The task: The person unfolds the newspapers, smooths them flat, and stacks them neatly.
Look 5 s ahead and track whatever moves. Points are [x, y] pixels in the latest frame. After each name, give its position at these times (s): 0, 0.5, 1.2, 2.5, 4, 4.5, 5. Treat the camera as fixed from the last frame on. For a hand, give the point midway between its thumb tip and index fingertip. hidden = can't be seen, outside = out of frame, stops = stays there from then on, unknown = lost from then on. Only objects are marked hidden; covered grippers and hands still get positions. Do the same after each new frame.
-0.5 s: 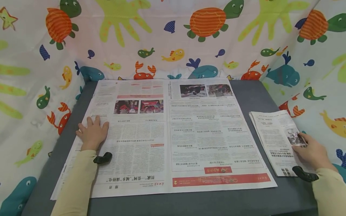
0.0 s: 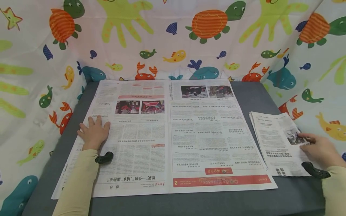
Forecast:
newspaper with colorful flower photos: [281, 143] [274, 110] [169, 103] [168, 121] [176, 121] [189, 121] [193, 122]
left hand: [105, 119] [105, 119] [137, 123] [145, 124] stops
right hand: [302, 141] [290, 103] [187, 96] [152, 131] [189, 108] [222, 120] [237, 111]

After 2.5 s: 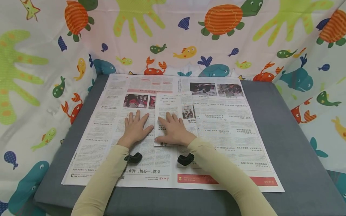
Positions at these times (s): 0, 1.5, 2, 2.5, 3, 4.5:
newspaper with colorful flower photos: [176, 118] [184, 117] [197, 118] [201, 119] [199, 119] [189, 120]
left hand: [152, 119] [154, 120] [154, 120] [155, 118] [174, 122] [176, 144]
right hand: [159, 127] [197, 106] [231, 119] [248, 111] [191, 122] [208, 115]

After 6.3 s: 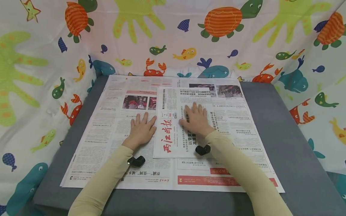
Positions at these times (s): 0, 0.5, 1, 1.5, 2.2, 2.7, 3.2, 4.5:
newspaper with colorful flower photos: [188, 120] [188, 121] [189, 121] [188, 121] [195, 119] [190, 122] [191, 121] hidden
right hand: [183, 113] [159, 134] [161, 131] [166, 121] [232, 98] [256, 126] unknown

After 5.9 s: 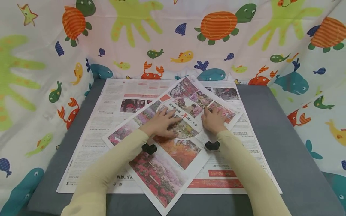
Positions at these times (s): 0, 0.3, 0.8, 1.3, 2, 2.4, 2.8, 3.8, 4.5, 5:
newspaper with colorful flower photos: [174, 133] [175, 133] [176, 127] [178, 126] [177, 128] stops
left hand: [180, 126] [178, 124] [177, 121] [177, 120] [175, 123] [174, 123] [155, 119] [132, 123] [134, 125] [136, 126]
right hand: [205, 110] [203, 112] [187, 121] unknown

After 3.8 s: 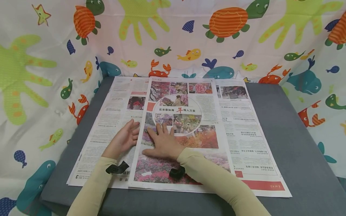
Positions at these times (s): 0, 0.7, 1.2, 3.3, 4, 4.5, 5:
left hand: [138, 120] [140, 123] [141, 124] [100, 130] [98, 130] stops

